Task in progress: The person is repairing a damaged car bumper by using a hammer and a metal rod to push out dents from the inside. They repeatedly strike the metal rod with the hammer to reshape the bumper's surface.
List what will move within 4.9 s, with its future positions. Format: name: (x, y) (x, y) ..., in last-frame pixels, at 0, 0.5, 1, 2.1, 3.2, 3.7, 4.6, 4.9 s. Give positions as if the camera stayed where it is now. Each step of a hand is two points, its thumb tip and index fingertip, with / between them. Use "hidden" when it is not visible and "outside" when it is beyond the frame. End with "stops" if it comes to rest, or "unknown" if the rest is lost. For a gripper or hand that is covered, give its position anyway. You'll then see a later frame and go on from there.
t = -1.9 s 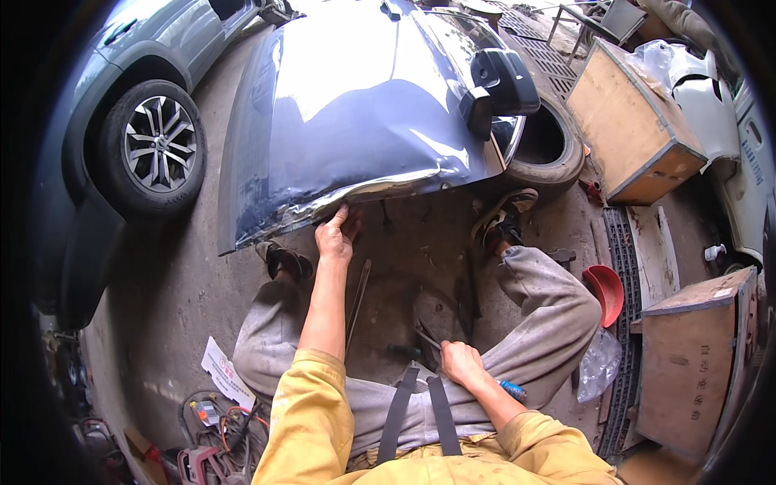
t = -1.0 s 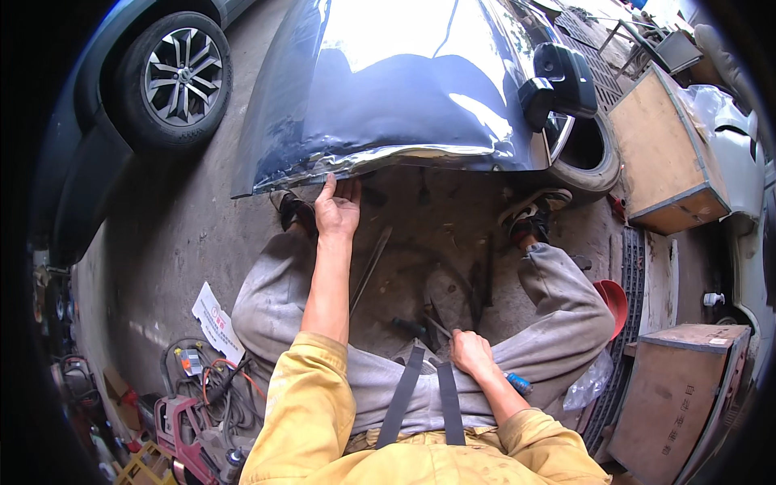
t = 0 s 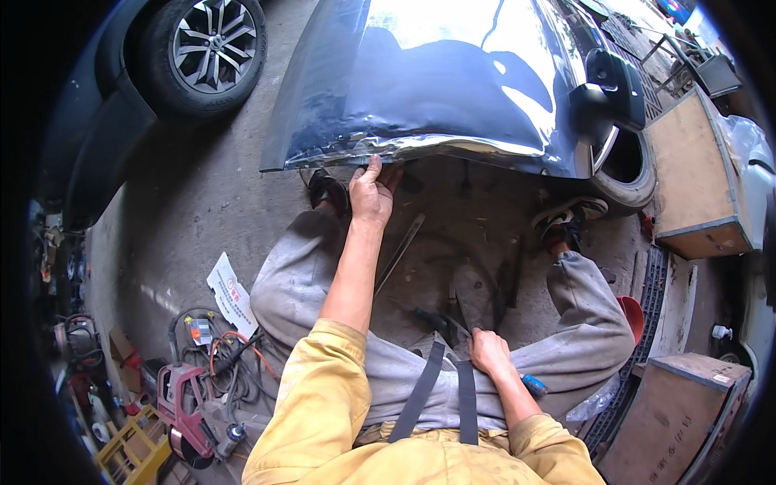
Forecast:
long blue-handled screwdriver (metal rod): (485, 349) (482, 347) (480, 343) (463, 341) (468, 338) (492, 349) (504, 329) (506, 319)
left hand: (371, 155)/(374, 156) (337, 155)/(348, 160) (314, 104)/(303, 96) (486, 113)/(470, 79) (557, 174)/(549, 135) (457, 125)/(449, 96) (427, 126)/(423, 109) (424, 128)/(416, 107)
right hand: (470, 339)/(477, 340) (471, 339)/(476, 340) (467, 340)/(472, 341) (453, 343)/(452, 337) (456, 334)/(460, 336) (476, 344)/(486, 344) (505, 333)/(512, 334) (503, 323)/(514, 323)

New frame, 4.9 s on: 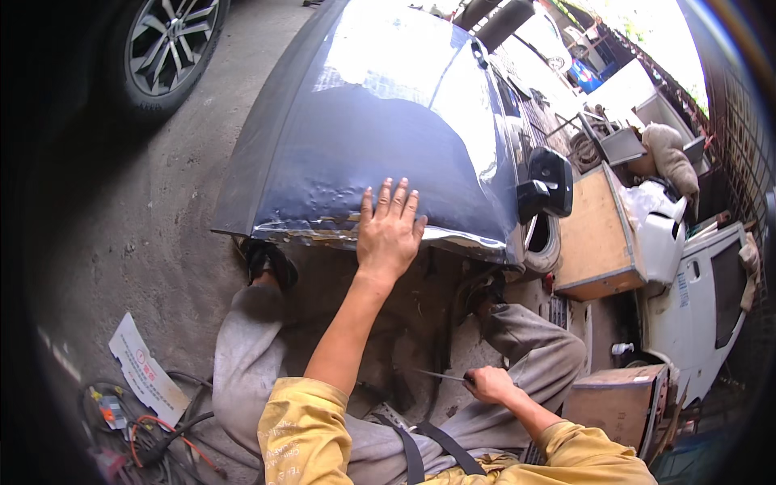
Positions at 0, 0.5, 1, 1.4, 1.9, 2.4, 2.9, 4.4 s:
long blue-handled screwdriver (metal rod): (463, 380) (469, 327) (473, 307) (460, 304) (470, 325) (477, 322) (466, 319) (473, 322)
left hand: (423, 216)/(412, 191) (400, 219)/(394, 192) (394, 216)/(388, 188) (397, 218)/(387, 190) (431, 247)/(430, 216) (470, 265)/(484, 238) (489, 254)/(487, 227) (487, 256)/(499, 242)
right hand: (463, 383)/(469, 382) (482, 356)/(478, 363) (478, 332)/(463, 341) (465, 326)/(451, 340) (470, 345)/(452, 359) (479, 344)/(465, 352) (471, 336)/(456, 350) (468, 337)/(452, 346)

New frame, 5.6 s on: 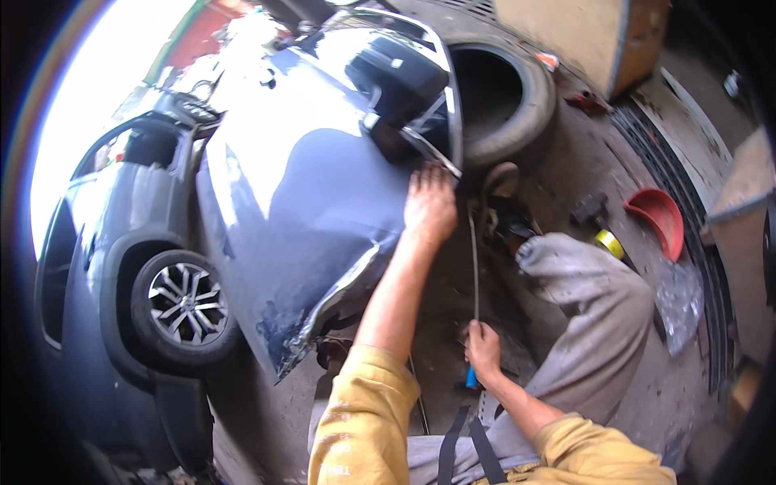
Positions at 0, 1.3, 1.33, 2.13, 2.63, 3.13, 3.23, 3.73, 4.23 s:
long blue-handled screwdriver (metal rod): (475, 303) (480, 352) (480, 353) (475, 347) (476, 349) (470, 348) stops
left hand: (447, 195)/(444, 166) (356, 278)/(330, 252) (354, 280)/(328, 254) (346, 290)/(329, 270) (378, 267)/(373, 243) (377, 260)/(363, 235) (377, 263)/(363, 240) (391, 275)/(387, 250) (393, 275)/(396, 249)
right hand: (475, 320)/(467, 336) (481, 358)/(487, 356) (480, 358)/(487, 356) (480, 359)/(486, 357) (478, 360)/(484, 359) stops

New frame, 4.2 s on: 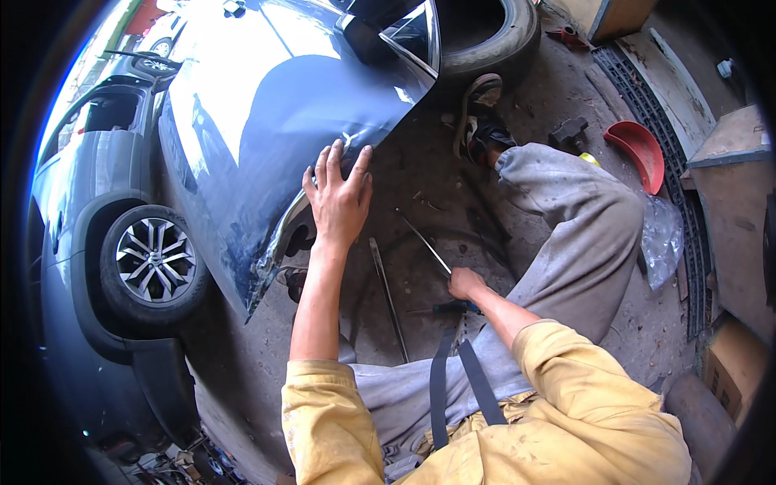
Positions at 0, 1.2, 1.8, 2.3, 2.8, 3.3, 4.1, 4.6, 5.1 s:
long blue-handled screwdriver (metal rod): (445, 267) (412, 280) (409, 274) (415, 276) (428, 286) (432, 268) (433, 266) (440, 281) (449, 289)
left hand: (365, 177)/(368, 148) (376, 174)/(389, 170) (377, 166)/(393, 164) (372, 171)/(389, 167) (374, 179)/(390, 174) (377, 170)/(392, 163) (372, 179)/(389, 169) (381, 194)/(389, 191) (323, 188)/(336, 178)
right hand: (451, 281)/(455, 281) (422, 310)/(424, 333) (416, 309)/(417, 332) (425, 308)/(427, 332) (438, 311)/(442, 334) (447, 302)/(451, 323) (455, 300)/(464, 310) (456, 313)/(462, 320) (458, 302)/(463, 315)

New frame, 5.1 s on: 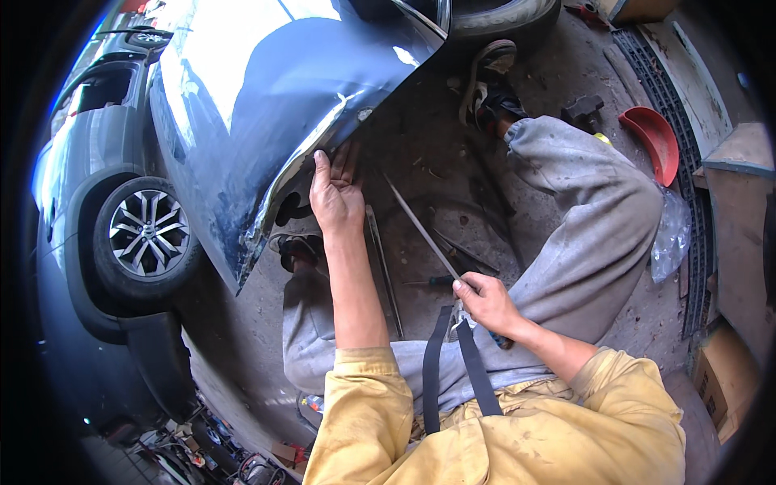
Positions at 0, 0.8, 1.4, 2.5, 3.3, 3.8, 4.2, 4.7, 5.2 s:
long blue-handled screwdriver (metal rod): (449, 267) (433, 265) (418, 262) stops
dark metal body hammer: (467, 257) (467, 257) (465, 261) (381, 50) (375, 92) (325, 79) (406, 135) (480, 277) (482, 278)
left hand: (315, 155)/(330, 144) (317, 143)/(333, 129) (283, 161)/(313, 145) (310, 140)/(316, 134) (309, 142)/(316, 135) (274, 167)/(300, 150) (279, 168)/(315, 152) (306, 161)/(319, 157) (307, 161)/(318, 154)
right hand: (457, 282)/(461, 295) (434, 270)/(439, 272) (468, 264)/(470, 257) (331, 121)/(356, 121) (355, 115)/(385, 143) (278, 122)/(321, 143) (395, 139)/(413, 160) (484, 262)/(486, 274) (483, 265)/(486, 275)

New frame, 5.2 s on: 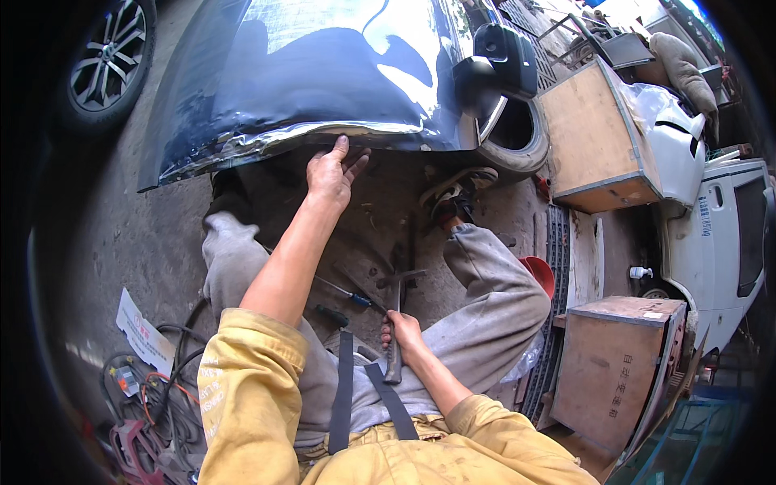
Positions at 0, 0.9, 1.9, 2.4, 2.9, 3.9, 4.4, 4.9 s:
dark metal body hammer: (395, 319) (399, 321) (397, 320) (399, 319) (395, 316) (205, 139) (215, 153) (183, 157)
left hand: (344, 136)/(349, 138) (350, 136)/(353, 136) (348, 137)/(353, 139) (347, 137)/(354, 140) (187, 174)/(193, 169) (181, 164)/(190, 159) (181, 165)/(189, 162) (186, 172)/(190, 167)
right hand: (389, 311)/(387, 321) (392, 315)/(391, 322) (390, 313)/(389, 321) (390, 312)/(390, 321) (390, 312)/(388, 319) (198, 160)/(218, 160) (211, 166)/(232, 167) (183, 167)/(205, 163)

